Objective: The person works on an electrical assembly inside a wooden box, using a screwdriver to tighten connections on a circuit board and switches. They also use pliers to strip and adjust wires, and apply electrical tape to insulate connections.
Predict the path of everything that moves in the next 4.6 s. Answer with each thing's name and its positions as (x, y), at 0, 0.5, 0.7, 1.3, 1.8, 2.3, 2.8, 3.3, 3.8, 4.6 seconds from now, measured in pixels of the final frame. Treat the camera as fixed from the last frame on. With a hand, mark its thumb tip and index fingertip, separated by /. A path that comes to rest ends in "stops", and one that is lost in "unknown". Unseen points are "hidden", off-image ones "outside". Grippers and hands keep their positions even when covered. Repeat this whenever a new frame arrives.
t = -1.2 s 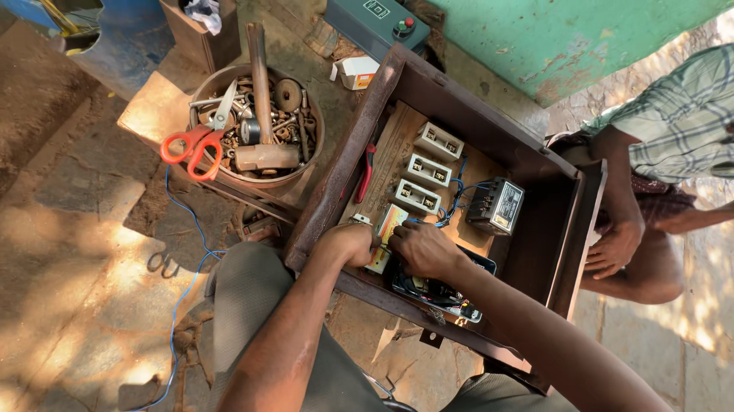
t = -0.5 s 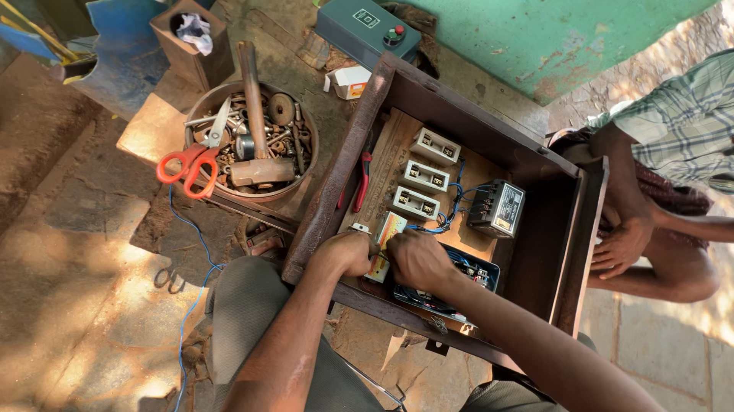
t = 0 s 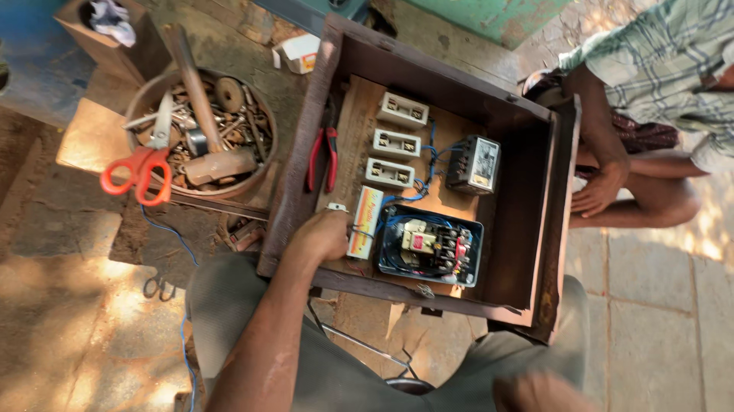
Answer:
green-handled screwdriver: hidden (517, 290) (359, 195) (353, 218) (347, 224) (348, 223) (339, 221) (207, 167) (199, 150) (203, 148)
left hand: (340, 239)/(347, 226) (354, 211)/(356, 185) (351, 225)/(351, 204) (340, 227)/(342, 222) (335, 234)/(341, 222) (333, 236)/(339, 221) (342, 226)/(340, 212) (225, 162)/(237, 171) (210, 141)/(226, 151) (215, 137)/(233, 146)
right hand: (497, 390)/(500, 388) (479, 297)/(505, 254) (350, 214)/(360, 174) (345, 227)/(344, 201) (345, 233)/(338, 214) (342, 236)/(342, 216) (349, 229)/(341, 201) (366, 225)/(355, 217) (363, 243)/(371, 234) (373, 249)/(372, 241)

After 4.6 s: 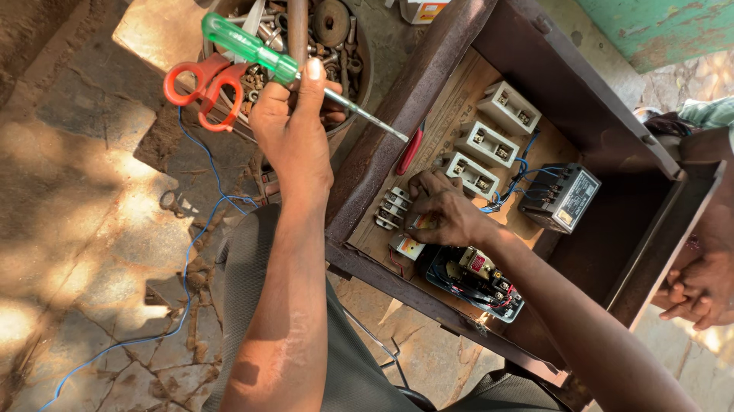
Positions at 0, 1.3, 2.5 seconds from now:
right hand: (414, 239)/(414, 230) (409, 225)/(407, 215) (408, 222)/(412, 218)

